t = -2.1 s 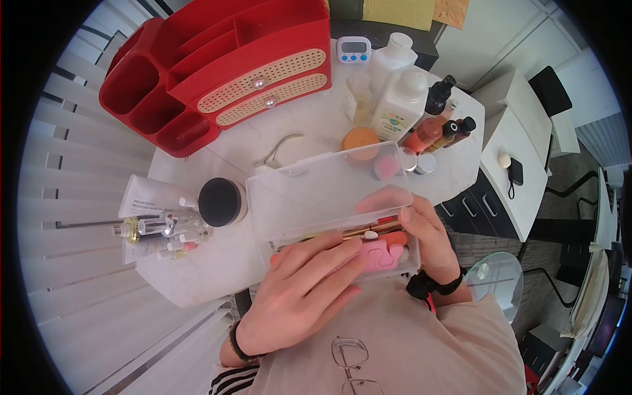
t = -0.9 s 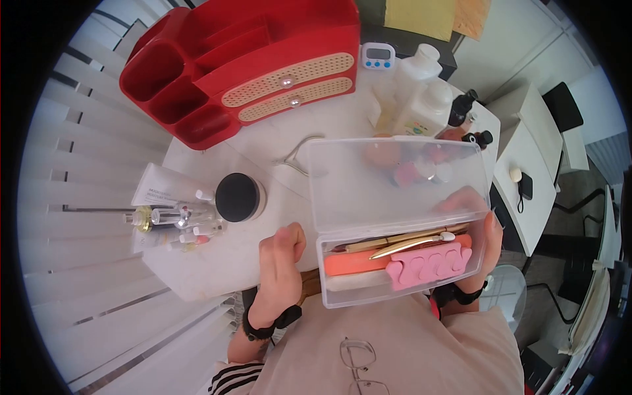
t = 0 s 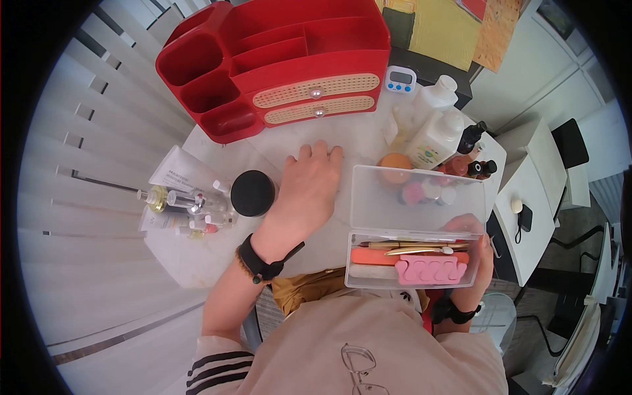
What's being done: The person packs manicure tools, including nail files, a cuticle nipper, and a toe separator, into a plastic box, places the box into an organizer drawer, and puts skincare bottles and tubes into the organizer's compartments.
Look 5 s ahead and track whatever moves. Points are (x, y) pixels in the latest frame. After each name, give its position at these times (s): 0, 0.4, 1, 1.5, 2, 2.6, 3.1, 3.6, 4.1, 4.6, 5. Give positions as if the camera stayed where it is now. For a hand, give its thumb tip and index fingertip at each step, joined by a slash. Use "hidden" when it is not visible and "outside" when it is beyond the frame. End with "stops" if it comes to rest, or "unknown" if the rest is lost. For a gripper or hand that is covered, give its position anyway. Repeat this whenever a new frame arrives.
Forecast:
clear plastic manicure box: (413, 259) (412, 257) (412, 255) (398, 257) (338, 249) (341, 255) (342, 269) (340, 267) (317, 252) (309, 246) (294, 245)
metal cuticle nipper: hidden hidden hidden (288, 204) (275, 283) (279, 282) (270, 252) (271, 229) (254, 240) (273, 253) (303, 282)
left hand: (318, 190)/(333, 155) (327, 205)/(339, 171) (328, 206)/(331, 174) (297, 225)/(280, 166) (285, 304)/(279, 250) (289, 304)/(280, 252) (282, 268)/(265, 218) (280, 242)/(259, 197) (270, 253)/(245, 207) (290, 264)/(279, 219) (315, 292)/(313, 243)
right hand: (489, 234)/(451, 228) (485, 233)/(448, 228) (484, 232)/(448, 225) (477, 235)/(442, 226) (389, 208)/(372, 208) (394, 228)/(390, 214) (393, 236)/(387, 216) (391, 233)/(387, 213) (365, 220)/(365, 204) (356, 215)/(363, 200) (333, 291)/(335, 246)

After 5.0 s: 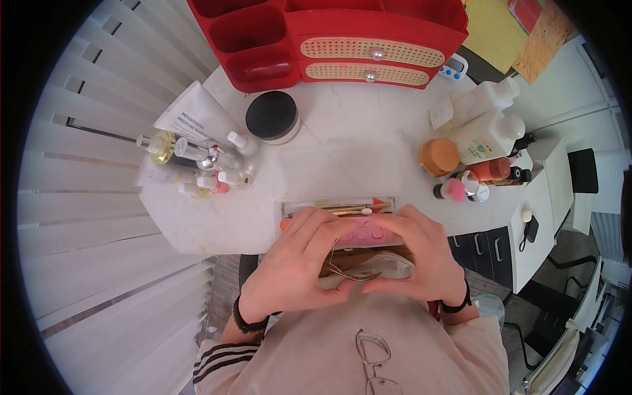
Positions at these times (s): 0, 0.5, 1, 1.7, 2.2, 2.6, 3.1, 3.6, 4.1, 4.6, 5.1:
metal cuticle nipper: (336, 265) (334, 251) (367, 258) (386, 284) (394, 287) (393, 290) (396, 293) (393, 285) (396, 269) (378, 218) (384, 258)
left hand: (342, 274)/(356, 221) (343, 268)/(355, 209) (354, 281)/(336, 251) (379, 312)/(363, 276) (355, 303)/(371, 278) (342, 281)/(363, 281) (335, 266)/(341, 273) (342, 264)/(343, 269) (379, 290)/(390, 256) (372, 236)/(368, 208) (326, 209)/(349, 236)
right hand: (367, 276)/(379, 228) (367, 268)/(364, 207) (383, 285)/(416, 202) (379, 328)/(382, 234) (403, 336)/(380, 255) (398, 334)/(383, 259) (378, 306)/(416, 252) (378, 299)/(418, 246) (425, 310)/(378, 245) (368, 225)/(397, 176) (379, 281)/(407, 210)

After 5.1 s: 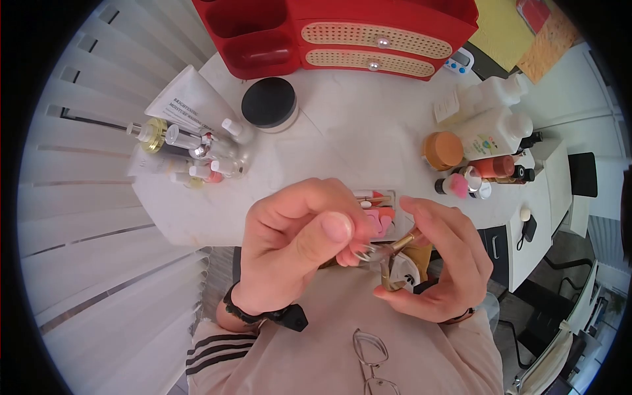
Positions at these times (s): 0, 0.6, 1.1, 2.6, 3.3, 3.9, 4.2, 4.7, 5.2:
metal cuticle nipper: (388, 256) (388, 256) (388, 252) (398, 275) (403, 279) (406, 294) (408, 297) (411, 306) (411, 308)
left hand: (331, 203)/(353, 233) (341, 222)/(355, 243) (340, 215)/(358, 238) (347, 239)/(365, 252) (346, 234)/(349, 252) (355, 279)/(368, 243) (365, 305)/(362, 273) (368, 316)/(358, 305) (384, 316)/(362, 297)
right hand: (381, 280)/(415, 206) (385, 273)/(420, 213) (386, 271)/(419, 216) (387, 289)/(425, 234) (395, 284)/(433, 238) (398, 302)/(433, 249) (397, 306)/(431, 252) (404, 314)/(434, 259) (412, 314)/(435, 259)

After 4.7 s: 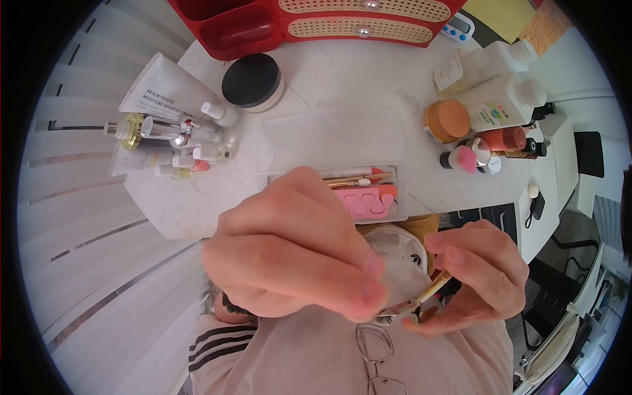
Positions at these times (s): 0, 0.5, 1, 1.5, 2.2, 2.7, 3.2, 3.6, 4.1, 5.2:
metal cuticle nipper: (415, 303) (415, 306) (423, 303) (415, 299) (419, 275) (396, 282) (421, 245) (422, 230) (421, 226) (391, 258)
left hand: (362, 321)/(349, 310) (380, 321)/(353, 300) (389, 322)/(357, 303) (383, 315)/(359, 300) (306, 225)/(333, 217) (307, 235)/(332, 250) (261, 213)/(287, 249) (264, 228)/(286, 239) (310, 305)/(282, 243) (368, 285)/(354, 250)
right hand: (408, 310)/(443, 250) (416, 310)/(443, 249) (424, 308)/(449, 244) (420, 306)/(442, 245) (413, 289)/(442, 228) (393, 292)/(436, 232) (396, 286)/(449, 200) (400, 264)/(440, 187) (398, 262)/(434, 187) (391, 265)/(436, 225)

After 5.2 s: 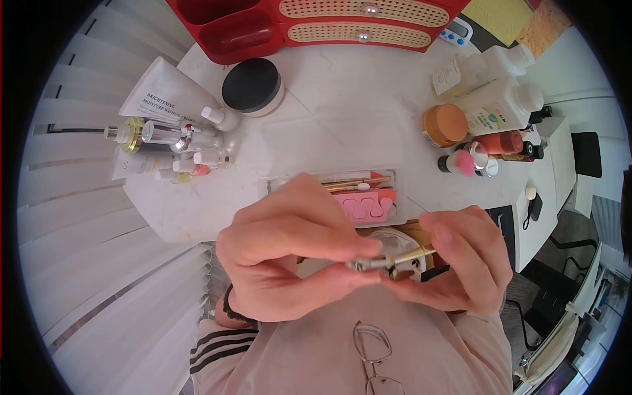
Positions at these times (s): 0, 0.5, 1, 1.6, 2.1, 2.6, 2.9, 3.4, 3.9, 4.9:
metal cuticle nipper: (391, 263) (389, 244) (394, 255) (343, 222) (337, 203) (337, 201) (340, 199) (341, 197) (335, 200) (335, 200)
left hand: (369, 289)/(355, 255) (372, 256)/(343, 225) (376, 286)/(339, 244) (314, 247)/(305, 203) (316, 222)/(320, 193) (316, 208)/(323, 192) (337, 225)/(341, 200) (336, 220)/(337, 200) (319, 230)/(301, 137) (316, 238)/(318, 126)
right hand: (390, 268)/(435, 230) (400, 243)/(439, 218) (404, 253)/(439, 232) (384, 252)/(379, 199) (370, 224)/(361, 181) (370, 228)/(360, 183) (369, 230)/(363, 184) (374, 227)/(370, 188) (369, 232)/(368, 188) (374, 233)/(377, 220)

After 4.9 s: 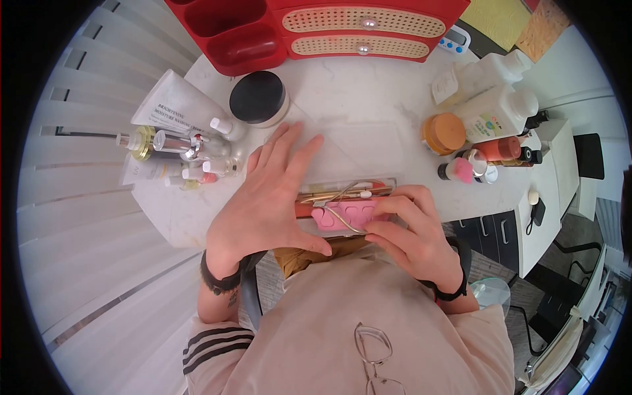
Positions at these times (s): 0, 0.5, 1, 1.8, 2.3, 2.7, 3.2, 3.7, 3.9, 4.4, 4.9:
clear plastic manicure box: (336, 208) (339, 208) (338, 207) (346, 207) (343, 207) (342, 210) (344, 209) (436, 190) (492, 168) (559, 198) (544, 161)
lower red drawer with woven front: (362, 47) (362, 47) (362, 47) (362, 47) (362, 47) (362, 47) (362, 47) (362, 47) (362, 47) (362, 47) (364, 74)
left hand: (319, 244)/(321, 137) (321, 232)/(326, 137) (311, 247)/(328, 216) (342, 239)/(336, 165) (338, 231)/(330, 162) (329, 231)/(335, 166) (317, 239)/(327, 171) (368, 223)/(421, 120) (429, 89)/(408, 19) (364, 49)/(365, 48) (362, 82)/(368, 81)
right hand: (376, 239)/(377, 227) (379, 239)/(384, 226) (392, 242)/(410, 214) (373, 231)/(367, 194) (371, 233)/(358, 185) outside (451, 336)/(475, 341) (469, 232)/(503, 147) (556, 229)/(566, 158) (591, 279)/(600, 218) (598, 244)/(590, 187)

